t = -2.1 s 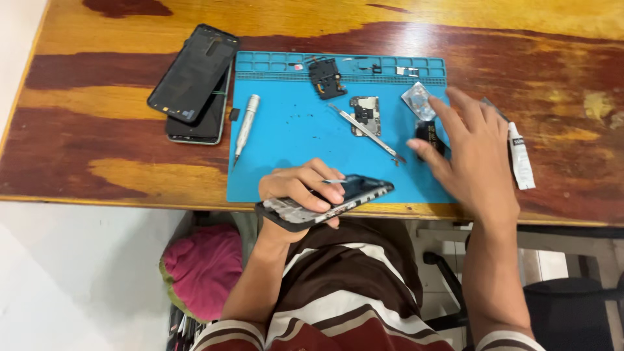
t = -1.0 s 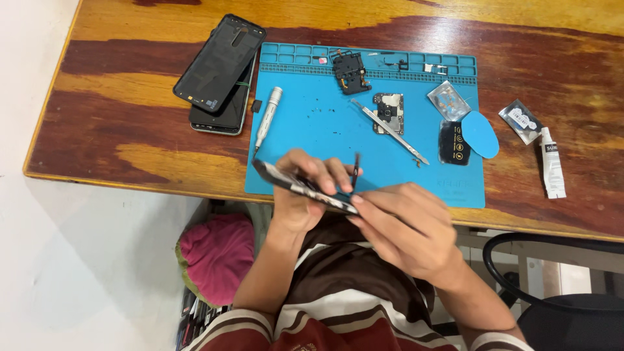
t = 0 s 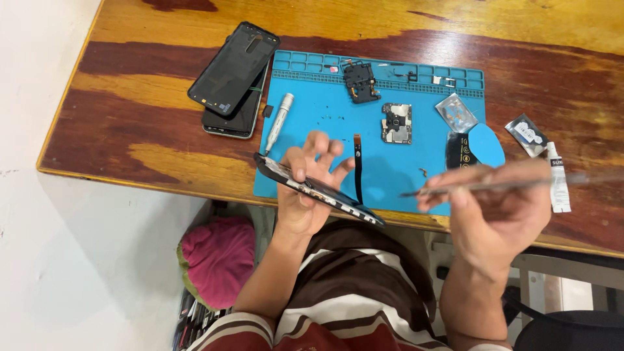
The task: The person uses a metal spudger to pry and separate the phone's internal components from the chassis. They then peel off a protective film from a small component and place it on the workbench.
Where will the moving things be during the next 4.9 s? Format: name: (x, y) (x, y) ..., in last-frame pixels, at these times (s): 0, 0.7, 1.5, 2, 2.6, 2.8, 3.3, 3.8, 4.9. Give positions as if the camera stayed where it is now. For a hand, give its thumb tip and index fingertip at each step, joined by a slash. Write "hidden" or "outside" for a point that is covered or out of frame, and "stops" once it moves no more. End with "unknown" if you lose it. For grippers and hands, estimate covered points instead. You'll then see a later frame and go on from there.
opened phone chassis: (318, 192) (356, 193) (352, 195) (350, 194) (351, 196) (348, 200) (342, 201) (341, 199) (347, 193)
metal spudger: (492, 186) (468, 243) (470, 235) (460, 231) (466, 223) (455, 221) (445, 221) (433, 246) (442, 244)
left hand: (307, 202)/(302, 181) (346, 200)/(344, 185) (344, 209)/(341, 188) (348, 207)/(340, 189) (341, 206)/(339, 189) (331, 214)/(334, 196) (324, 213)/(331, 195) (324, 206)/(330, 193) (336, 202)/(340, 188)
right hand: (457, 184)/(487, 176) (416, 232)/(410, 211) (421, 217)/(411, 212) (411, 212)/(403, 208) (415, 216)/(405, 209) (409, 223)/(396, 216) (402, 222)/(390, 214) (391, 232)/(383, 227) (395, 231)/(393, 221)

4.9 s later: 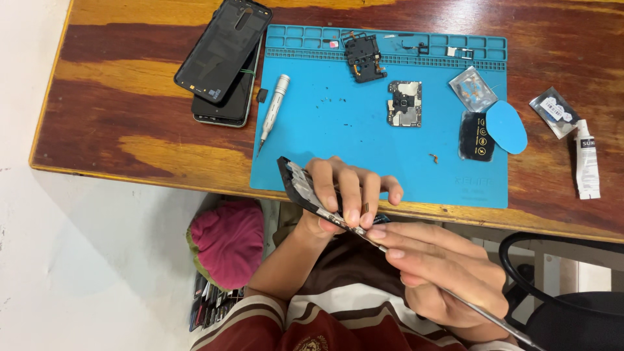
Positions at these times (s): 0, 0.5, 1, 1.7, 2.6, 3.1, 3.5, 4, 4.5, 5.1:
opened phone chassis: (339, 214) (343, 209) (342, 209) (339, 219) (337, 209) (352, 218) (355, 230) (356, 237) (369, 196) (362, 220)
metal spudger: (458, 297) (426, 309) (410, 319) (466, 293) (405, 310) (477, 286) (470, 290) (483, 292) (521, 269) (576, 237)
thin protective film strip: hidden hidden hidden hidden (407, 251) (401, 248) (396, 246) (400, 250) (408, 199) hidden
left hand: (326, 226)/(329, 208) (341, 224)/(341, 204) (337, 222)/(338, 205) (331, 234)/(336, 216) (342, 232)/(340, 212) (350, 235)/(352, 215) (369, 257)/(370, 248) (386, 260)/(384, 260) (391, 208)/(387, 205) (378, 258)/(361, 241)
right hand: (399, 259)/(396, 249) (387, 249)/(391, 244) (377, 259)/(387, 250) (403, 259)/(395, 245) (369, 256)/(383, 252) (434, 232)/(424, 222) (401, 242)/(402, 223) (407, 256)/(407, 240) (411, 209)/(410, 195) (521, 214)/(461, 209)

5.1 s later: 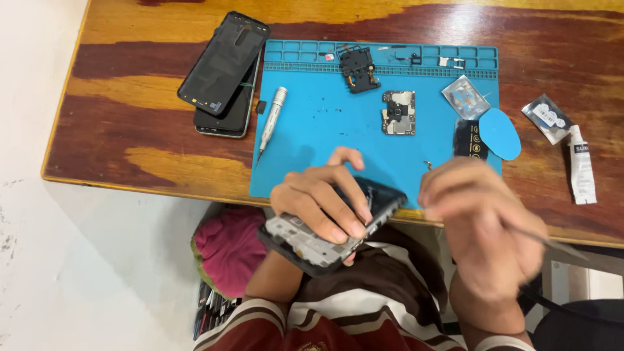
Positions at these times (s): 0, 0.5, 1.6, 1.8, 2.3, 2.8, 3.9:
metal spudger: (536, 239) (482, 244) (458, 225) (456, 226) (446, 251) (453, 276) (420, 270)
left hand: (351, 261)/(335, 244) (335, 251)/(337, 237) (322, 242)/(326, 229) (325, 243)/(327, 229) (327, 241)/(325, 227) (346, 266)/(342, 248) (332, 242)/(334, 232)
right hand: (485, 218)/(434, 213) (433, 252)/(412, 231) (417, 224)/(400, 225) (416, 222)/(399, 222) (399, 250)/(391, 228) (408, 269)/(404, 249) (387, 249)/(379, 240)

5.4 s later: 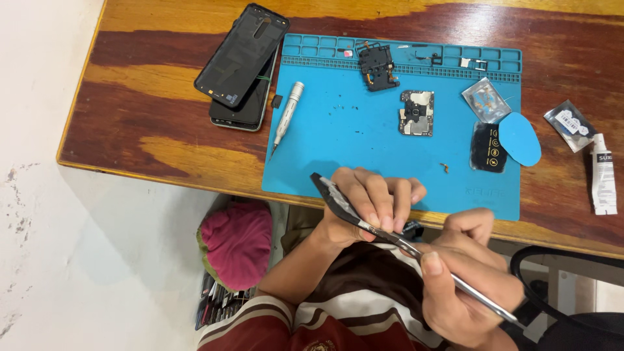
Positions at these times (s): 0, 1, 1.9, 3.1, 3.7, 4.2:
opened phone chassis: (367, 222) (359, 236) (375, 243) (406, 196) (391, 205) (392, 203)
metal spudger: (458, 281) (459, 284) (508, 308) (467, 232) (491, 218) (564, 182)
left hand: (363, 239)/(368, 229) (366, 259)/(368, 246) (374, 268)/(385, 253) (414, 176)/(421, 169) (380, 178)/(415, 156) (368, 155)/(453, 167)
right hand: (424, 252)/(418, 251) (429, 264)/(406, 263) (481, 283)/(453, 265) (442, 176)/(446, 162) (429, 195)/(423, 157) (445, 144)/(444, 138)

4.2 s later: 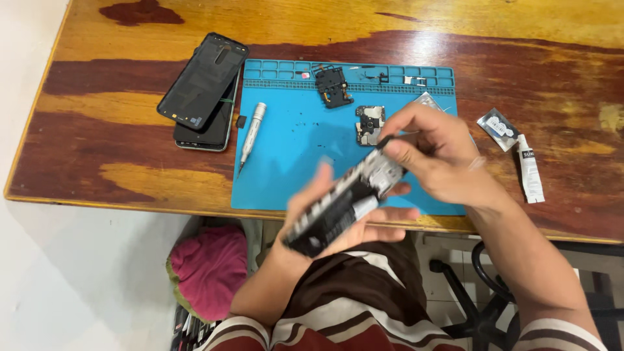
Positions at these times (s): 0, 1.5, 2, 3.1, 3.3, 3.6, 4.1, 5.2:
opened phone chassis: (346, 198) (300, 145) (301, 146) (200, 162) (240, 162) (306, 159) (309, 147) (328, 147)
metal spudger: (473, 166) (389, 197) (385, 194) (376, 235) (374, 245) (432, 213) (415, 220) (435, 202)
left hand: (321, 158)/(393, 162) (335, 164)/(306, 137) (331, 167)/(306, 134) (213, 164)/(205, 145) (262, 180)/(253, 149) (328, 185)/(316, 139) (336, 169)/(320, 134) (349, 170)/(337, 132)
right hand: (384, 144)/(383, 138) (344, 180)/(352, 172) (339, 185)/(358, 181) (270, 270)/(279, 251) (361, 245)/(345, 237) (434, 218)/(397, 198) (379, 202)/(375, 191) (379, 189)/(368, 182)

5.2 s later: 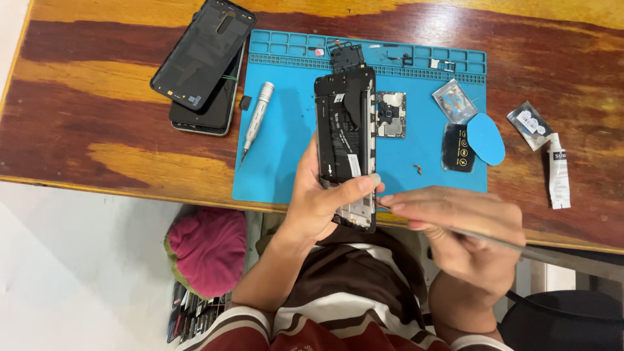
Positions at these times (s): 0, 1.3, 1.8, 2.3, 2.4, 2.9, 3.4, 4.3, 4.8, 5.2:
opened phone chassis: (347, 148) (339, 153) (338, 149) (334, 146) (333, 147) (333, 149) (347, 156) (339, 148) (340, 151) (341, 155)
metal spudger: (487, 240) (464, 257) (467, 272) (440, 280) (438, 282) (443, 273) (485, 244) (444, 288) (466, 268) (475, 252)
left hand: (372, 181)/(359, 130) (365, 182)/(349, 138) (371, 179)/(350, 140) (369, 174)/(347, 141) (369, 174)/(345, 143) (370, 176)/(343, 145) (375, 186)/(356, 148) (372, 177)/(350, 147) stops
right hand: (412, 211)/(399, 202) (406, 213)/(401, 212) (415, 210)/(402, 205) (405, 209)/(399, 209) (403, 209)/(396, 206) (400, 211)/(401, 209) (417, 212)/(412, 212) (408, 210)/(400, 215) (411, 213)/(403, 208) (411, 214)/(404, 215)

